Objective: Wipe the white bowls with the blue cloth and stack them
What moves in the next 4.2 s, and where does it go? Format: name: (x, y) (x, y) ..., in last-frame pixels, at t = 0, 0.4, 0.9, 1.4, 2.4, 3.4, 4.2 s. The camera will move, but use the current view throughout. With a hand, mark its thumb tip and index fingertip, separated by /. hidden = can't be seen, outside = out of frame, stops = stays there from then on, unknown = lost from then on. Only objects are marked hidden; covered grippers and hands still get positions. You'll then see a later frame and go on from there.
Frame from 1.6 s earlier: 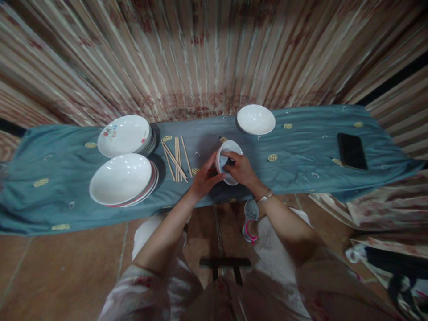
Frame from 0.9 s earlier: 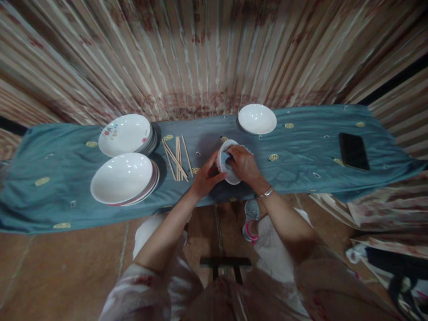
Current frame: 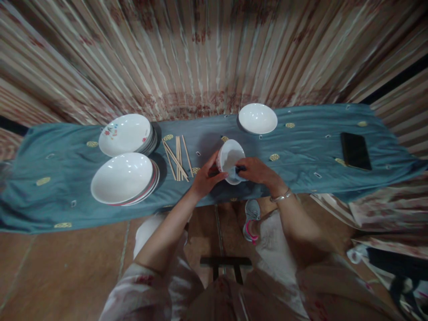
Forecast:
light blue cloth: (236, 173) (238, 181) (232, 183) (228, 177) (231, 156) (237, 169) (231, 175)
right hand: (239, 173)/(234, 174) (236, 182)/(231, 181) (230, 182)/(228, 180) (224, 177)/(221, 174) (232, 148)/(237, 154) (242, 170)/(240, 170) (233, 180)/(227, 179)

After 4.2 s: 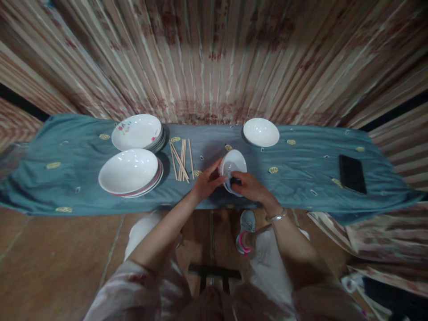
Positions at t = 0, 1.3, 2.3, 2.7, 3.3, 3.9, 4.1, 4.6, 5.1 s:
small white bowl with red floral pattern: (233, 170) (232, 171) (233, 169) (232, 167) (230, 164) (227, 166) (223, 164) (215, 157) (212, 157)
light blue cloth: (231, 181) (241, 160) (235, 185) (228, 180) (236, 176) (241, 161) (248, 149) (254, 152) (222, 155)
left hand: (230, 178)/(225, 158) (230, 178)/(224, 159) (229, 176)/(226, 159) (227, 174)/(223, 159) (222, 172)/(220, 156) (225, 177)/(223, 174) (223, 170)/(219, 174) (212, 158)/(208, 166) (209, 157)/(204, 166)
right hand: (232, 186)/(226, 184) (236, 178)/(228, 168) (226, 181)/(221, 180) (221, 189)/(216, 175) (233, 183)/(225, 174) (245, 156)/(241, 155) (256, 149)/(250, 147) (267, 145)/(259, 146) (220, 158)/(222, 140)

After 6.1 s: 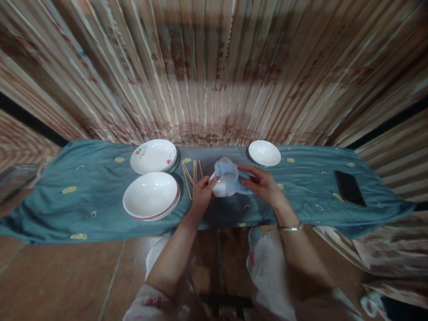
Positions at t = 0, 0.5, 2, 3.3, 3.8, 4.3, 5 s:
light blue cloth: (232, 176) (236, 177) (239, 204) (222, 174) (229, 173) (221, 173) (230, 179)
right hand: (238, 180)/(235, 168) (242, 176)/(238, 175) (240, 184)/(233, 172) (218, 182)/(214, 168) (230, 175)/(226, 161) (219, 184)/(212, 171) (232, 171)/(226, 161)

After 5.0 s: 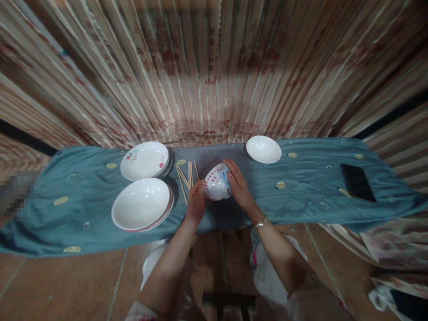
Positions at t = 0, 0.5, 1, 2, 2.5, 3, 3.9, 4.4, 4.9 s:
small white bowl with red floral pattern: (217, 183) (217, 181) (214, 179) (211, 180) (210, 179) (213, 178) (224, 177) (226, 179) (228, 180)
light blue cloth: (227, 182) (231, 177) (232, 179) (222, 191) (218, 196) (218, 193) (225, 187) (220, 179) (222, 176)
left hand: (206, 180)/(208, 187) (204, 179)/(205, 183) (200, 175)/(204, 173) (197, 177)/(203, 169) (197, 176)/(202, 167) (198, 175)/(205, 167) (205, 175)/(216, 176) (208, 176)/(216, 176) (215, 176)/(220, 183)
right hand: (228, 173)/(222, 162) (232, 172)/(226, 163) (234, 174)/(229, 165) (221, 196)/(229, 180) (219, 206)/(223, 188) (217, 209)/(206, 196) (219, 203)/(207, 190) (221, 193)/(211, 178) (226, 187)/(217, 171)

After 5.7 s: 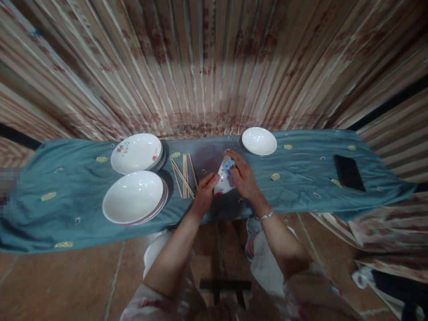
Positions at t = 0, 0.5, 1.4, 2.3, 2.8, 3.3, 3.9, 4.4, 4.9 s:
small white bowl with red floral pattern: (225, 176) (226, 176) (215, 174) (209, 176) (209, 173) (209, 172) (215, 172) (219, 174) (221, 177)
light blue cloth: (229, 165) (237, 161) (230, 167) (225, 178) (215, 188) (211, 186) (212, 180) (218, 175) (225, 170)
left hand: (221, 175)/(222, 181) (219, 175)/(219, 182) (203, 167)/(211, 164) (196, 166)/(204, 159) (195, 164)/(202, 157) (195, 165)/(204, 162) (203, 168)/(210, 167) (212, 173)/(218, 170) (217, 174)/(223, 172)
right hand: (232, 167)/(223, 155) (236, 159)/(227, 156) (232, 164)/(224, 162) (221, 181)/(223, 169) (210, 199)/(222, 176) (210, 201)/(205, 181) (211, 194)/(204, 178) (217, 185)/(212, 168) (224, 175)/(219, 161)

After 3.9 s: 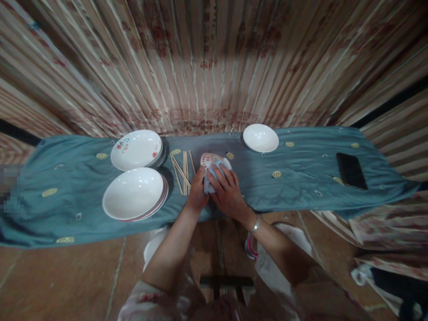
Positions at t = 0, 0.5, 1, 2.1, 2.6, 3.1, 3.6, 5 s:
light blue cloth: (212, 177) (218, 172) (225, 167) (235, 159) (233, 165) (230, 170) (224, 177) (213, 178)
left hand: (203, 165)/(211, 164) (212, 170)/(218, 167) (218, 171)/(223, 169) (212, 167)/(219, 168) (205, 164)/(215, 162) (199, 164)/(207, 158) (198, 163)/(204, 157) (206, 166)/(212, 166)
right hand: (211, 191)/(205, 175) (218, 182)/(213, 165) (225, 172)/(220, 158) (235, 162)/(226, 160) (232, 166)/(227, 160) (228, 173)/(225, 164) (223, 183)/(227, 166) (215, 193)/(206, 178)

